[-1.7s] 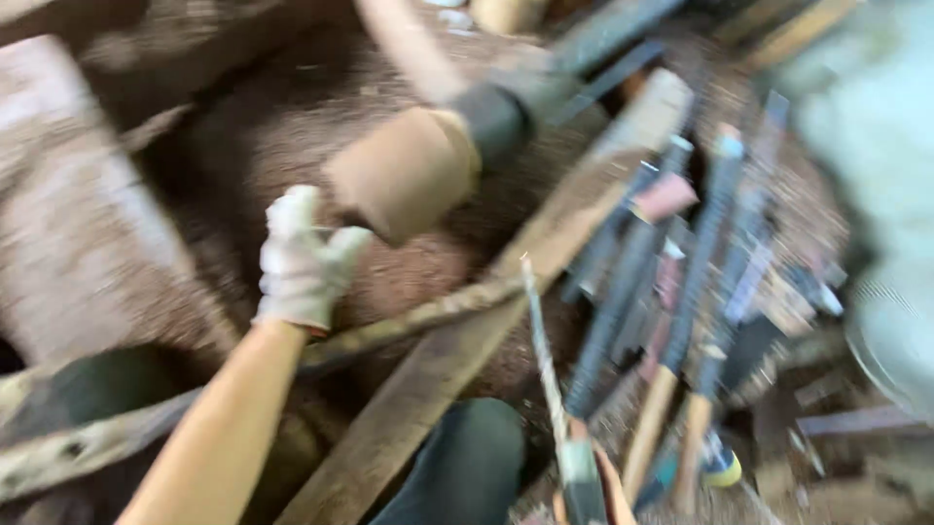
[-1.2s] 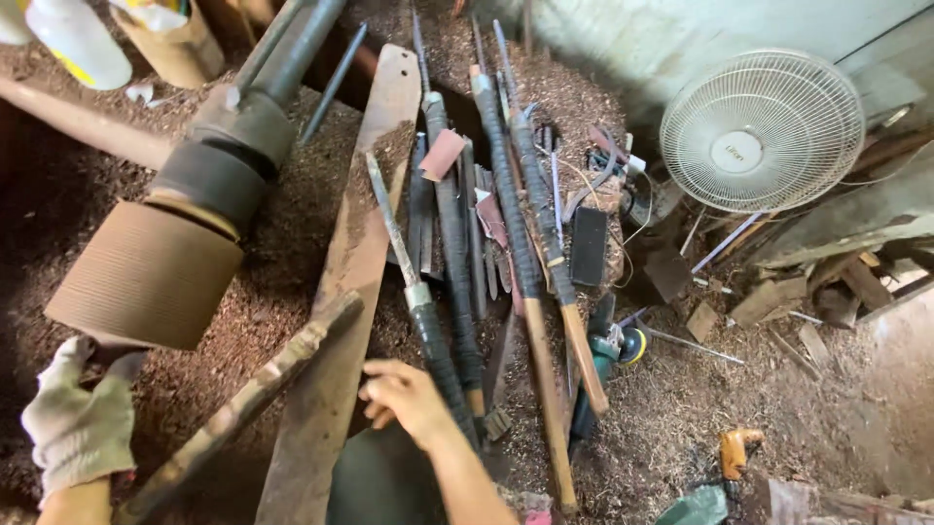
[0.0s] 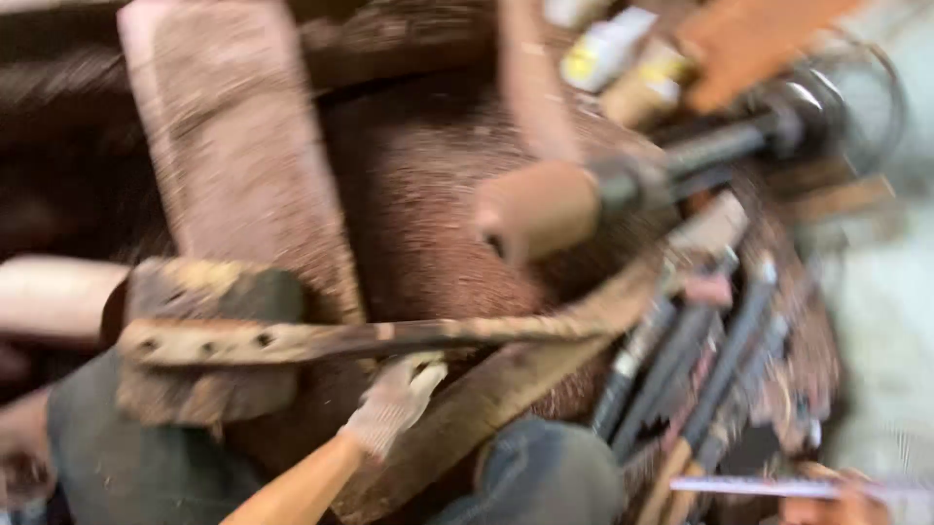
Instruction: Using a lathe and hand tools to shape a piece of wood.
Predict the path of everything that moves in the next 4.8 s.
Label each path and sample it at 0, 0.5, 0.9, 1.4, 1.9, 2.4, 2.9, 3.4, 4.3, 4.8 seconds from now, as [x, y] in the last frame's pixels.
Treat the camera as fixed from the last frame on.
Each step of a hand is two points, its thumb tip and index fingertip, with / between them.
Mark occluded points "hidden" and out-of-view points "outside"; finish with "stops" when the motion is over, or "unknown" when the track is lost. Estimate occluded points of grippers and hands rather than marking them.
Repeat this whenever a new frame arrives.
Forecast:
measuring tape strip: [803, 489] [510, 259] [479, 252] [471, 247] [470, 247] [470, 247] [474, 238] [399, 282] [430, 272] [436, 266]
left hand: [442, 368]/[440, 365] [465, 304]/[475, 290] [463, 292]/[475, 277] [465, 289]/[475, 273] [462, 288]/[471, 270] [461, 287]/[469, 269] [452, 328]/[456, 324] [448, 282]/[442, 271] [431, 269]/[416, 272] [439, 264]/[429, 270]
right hand: [840, 409]/[837, 405] [554, 257]/[556, 256] [532, 243]/[535, 242] [517, 239]/[521, 239] [522, 237]/[524, 236] [522, 237]/[524, 237] [494, 251]/[493, 241] [477, 295]/[470, 285] [518, 240]/[526, 232] [526, 237]/[525, 229]

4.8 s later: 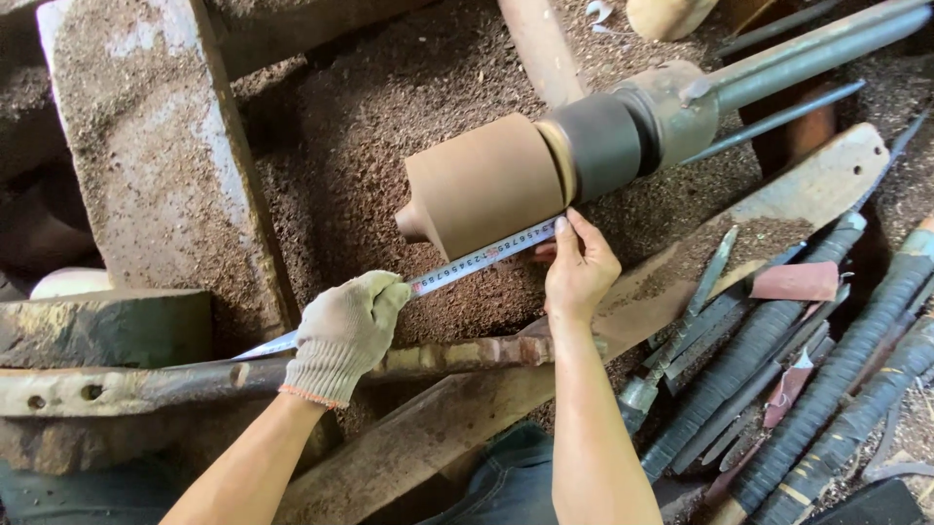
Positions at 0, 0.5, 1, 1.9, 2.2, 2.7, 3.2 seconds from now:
measuring tape strip: [406, 290] [409, 290] [409, 287] [460, 282] [882, 298] [865, 419] [827, 377]
wooden tool rest bar with three holes: [245, 378] [245, 378] [245, 378] [245, 378] [245, 378] [245, 378] [356, 316]
left hand: [405, 288]/[404, 293] [405, 287]/[399, 287] [406, 284]/[400, 285] [403, 287]/[381, 262] [363, 182]/[357, 174] [384, 182]/[400, 203] [359, 336]/[358, 276]
right hand: [562, 222]/[565, 209] [560, 221]/[559, 209] [560, 221]/[559, 209] [709, 301]/[700, 288] [834, 504]/[837, 502] outside [686, 446]/[712, 444]

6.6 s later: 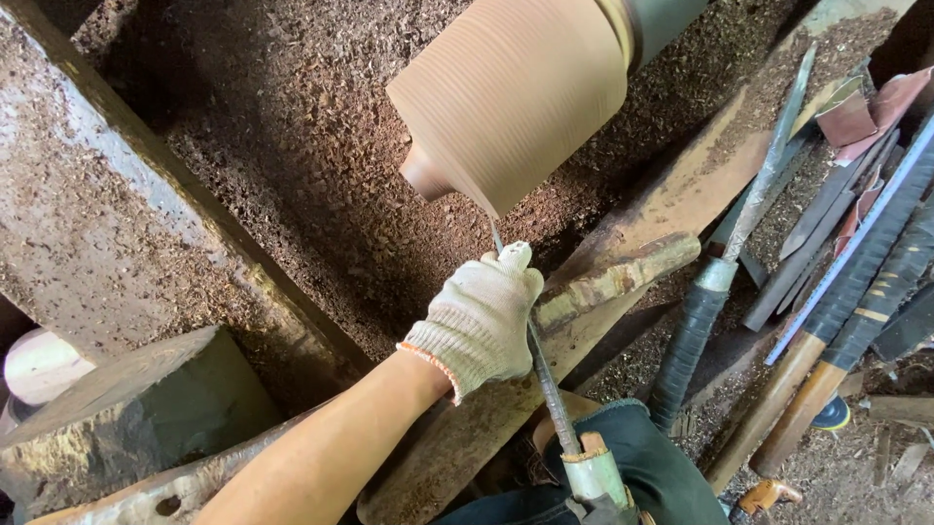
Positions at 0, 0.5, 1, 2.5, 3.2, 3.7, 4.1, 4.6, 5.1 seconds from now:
turning chisel with narrow round shaft and black handle: [593, 472] [593, 472] [599, 472] [580, 461] [577, 449] [571, 453] [569, 452] stops
left hand: [510, 341]/[516, 307] [515, 345]/[517, 310] [496, 347]/[504, 322] [506, 362]/[503, 317] [491, 357]/[477, 327] [504, 371]/[486, 332] [505, 374]/[487, 332] [505, 372]/[487, 332] [499, 367]/[481, 328]

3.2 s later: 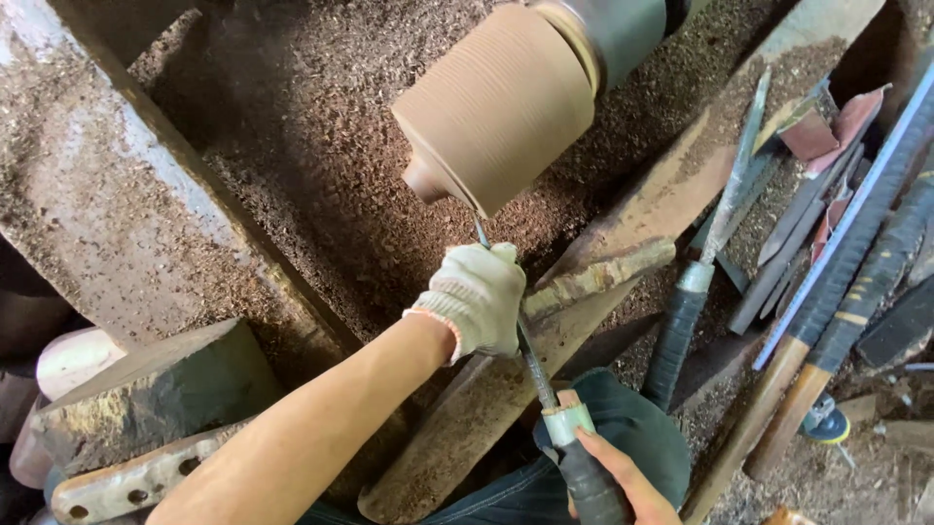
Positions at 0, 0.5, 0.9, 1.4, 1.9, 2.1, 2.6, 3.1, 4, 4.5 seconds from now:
left hand: [489, 332]/[477, 307] [500, 345]/[484, 310] [501, 347]/[486, 310] [501, 345]/[485, 311] [495, 340]/[480, 307] [507, 298]/[501, 262] [482, 318]/[482, 278] [484, 319]/[481, 286] [489, 331]/[476, 290] [486, 332]/[476, 296]
right hand: [578, 508]/[580, 432] [574, 496]/[572, 446] [574, 496]/[570, 446] [571, 489]/[566, 447] [573, 479]/[569, 437] [582, 484]/[572, 444] [572, 492]/[572, 441] [570, 490]/[570, 440] [579, 488]/[571, 434] [575, 478]/[568, 433]

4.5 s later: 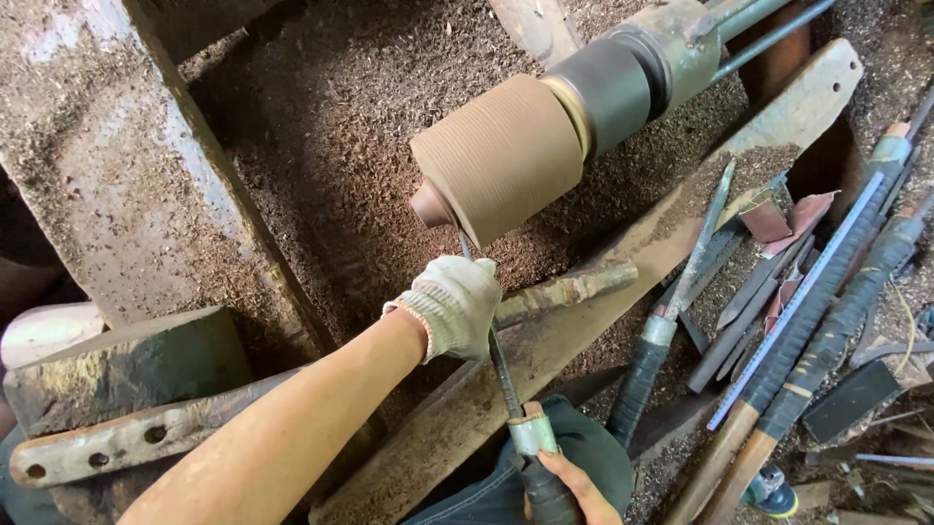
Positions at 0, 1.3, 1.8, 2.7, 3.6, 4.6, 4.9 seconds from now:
turning chisel with narrow round shaft and black handle: [531, 435] [535, 437] [538, 430] [559, 420] [546, 428] [575, 405] [575, 410]
left hand: [473, 347]/[466, 314] [475, 340]/[469, 308] [480, 344]/[470, 310] [482, 340]/[468, 303] [481, 346]/[472, 313] [487, 333]/[474, 307] [490, 333]/[478, 309]
right hand: [544, 502]/[539, 458] [539, 505]/[548, 454] [542, 507]/[552, 451] [581, 512]/[569, 438] [556, 515]/[559, 448] [605, 489]/[593, 423] [604, 492]/[591, 426]

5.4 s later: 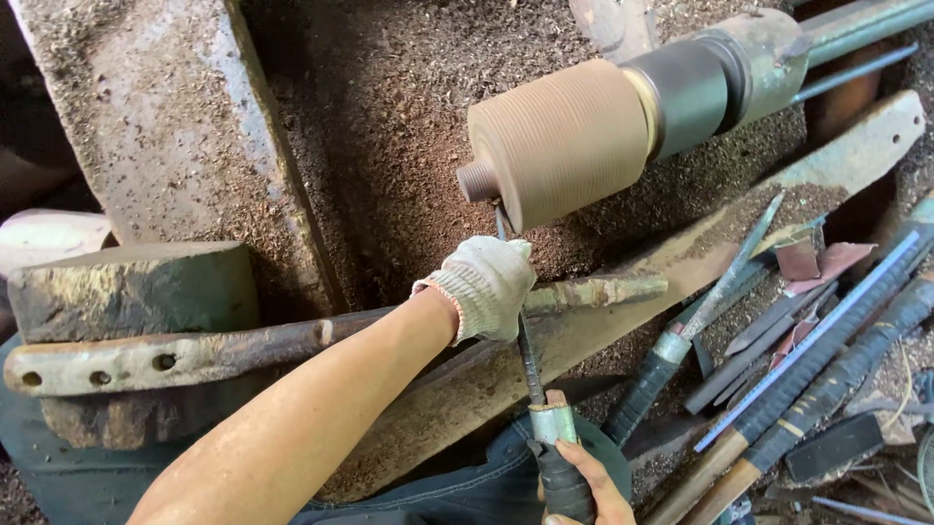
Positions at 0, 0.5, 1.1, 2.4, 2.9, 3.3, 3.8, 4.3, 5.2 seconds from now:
turning chisel with narrow round shaft and black handle: [552, 423] [540, 433] [531, 453] [528, 451] [533, 449] [530, 449] [535, 436] [533, 435] [560, 426]
right hand: [549, 513]/[562, 445] [535, 516]/[549, 459] outside/[539, 489] [539, 490]/[521, 482] [541, 498]/[540, 459] [540, 476]/[530, 445] [540, 498]/[539, 460] [528, 506]/[536, 463] [561, 521]/[566, 453]

